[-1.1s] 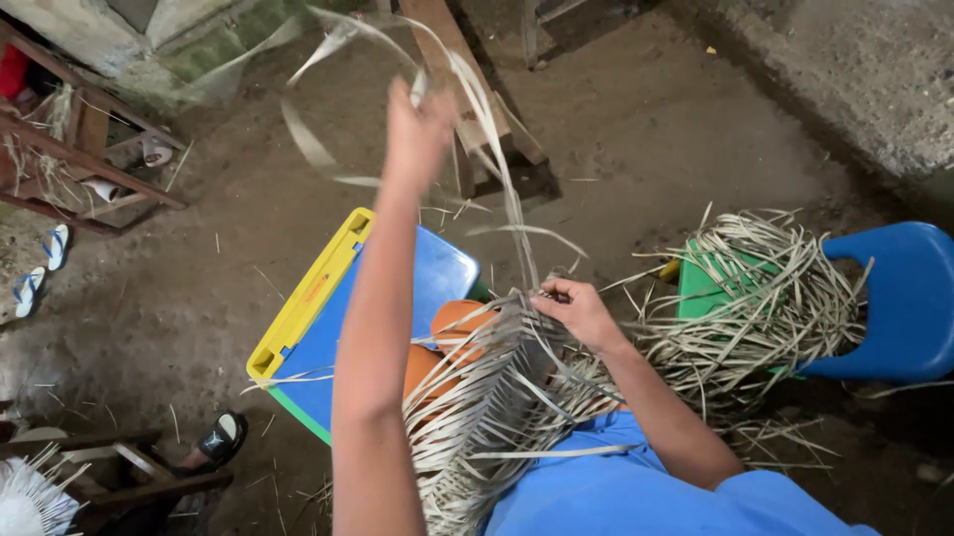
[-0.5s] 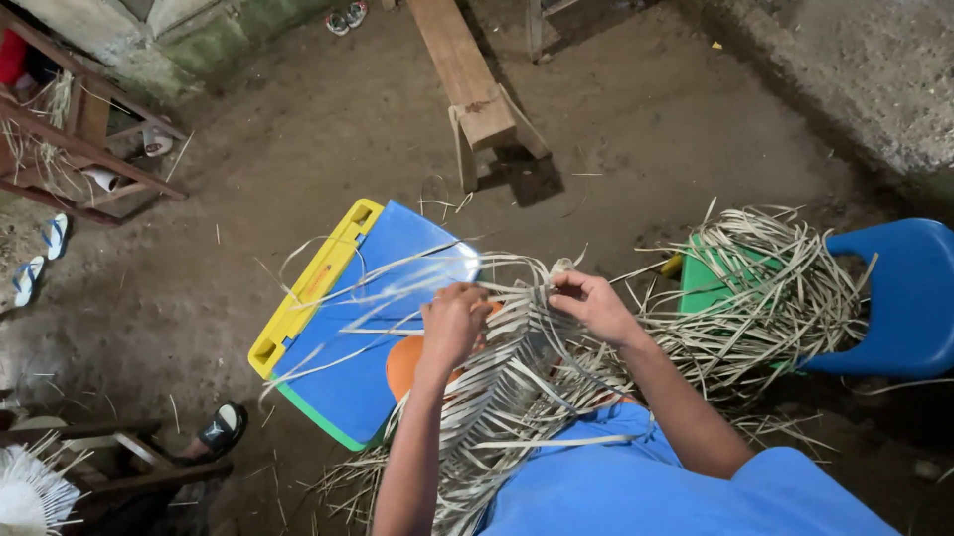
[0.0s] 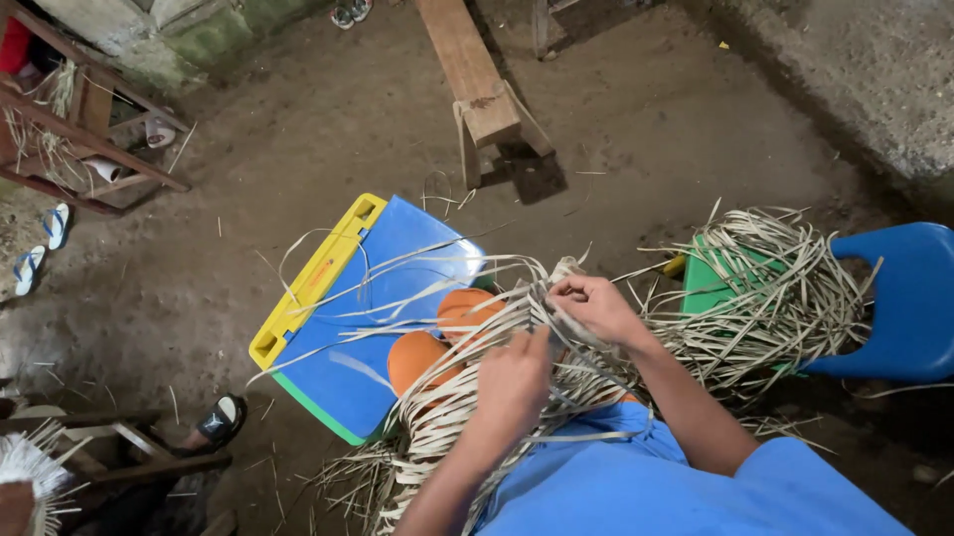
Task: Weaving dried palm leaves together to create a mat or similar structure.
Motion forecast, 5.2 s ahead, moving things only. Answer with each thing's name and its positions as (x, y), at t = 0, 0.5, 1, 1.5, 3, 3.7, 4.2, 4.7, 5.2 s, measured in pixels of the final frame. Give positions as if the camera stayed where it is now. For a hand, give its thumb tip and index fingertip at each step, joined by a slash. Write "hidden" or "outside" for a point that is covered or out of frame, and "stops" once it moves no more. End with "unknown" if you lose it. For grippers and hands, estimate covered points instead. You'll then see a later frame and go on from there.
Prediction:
left hand: (540, 356)/(543, 329) (561, 356)/(558, 329) (555, 359)/(553, 324) (522, 300)/(517, 291) (527, 294)/(528, 298) (514, 294)/(517, 294) (246, 365)/(251, 367) (511, 294)/(515, 290) (342, 319)/(348, 331)
right hand: (552, 303)/(550, 300) (544, 308)/(543, 310) (554, 311)/(550, 303) (548, 302)/(553, 298) (729, 280)/(732, 271) (548, 277)/(539, 277) (542, 286)/(540, 291) (550, 287)/(544, 284) (548, 290)/(548, 289)

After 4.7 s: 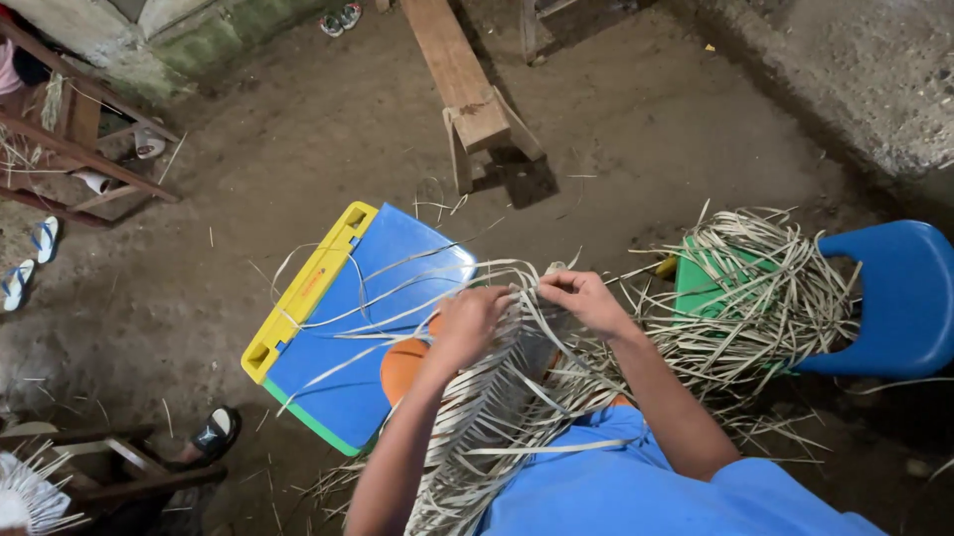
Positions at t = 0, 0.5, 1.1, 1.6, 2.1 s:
left hand: (502, 299)/(506, 295) (333, 328)/(339, 340) (540, 277)/(539, 278) (531, 295)/(520, 284) (606, 400)/(595, 384)
right hand: (540, 291)/(534, 289) (538, 294)/(538, 293) (565, 297)/(557, 281) (549, 310)/(552, 301) (591, 301)/(573, 307)

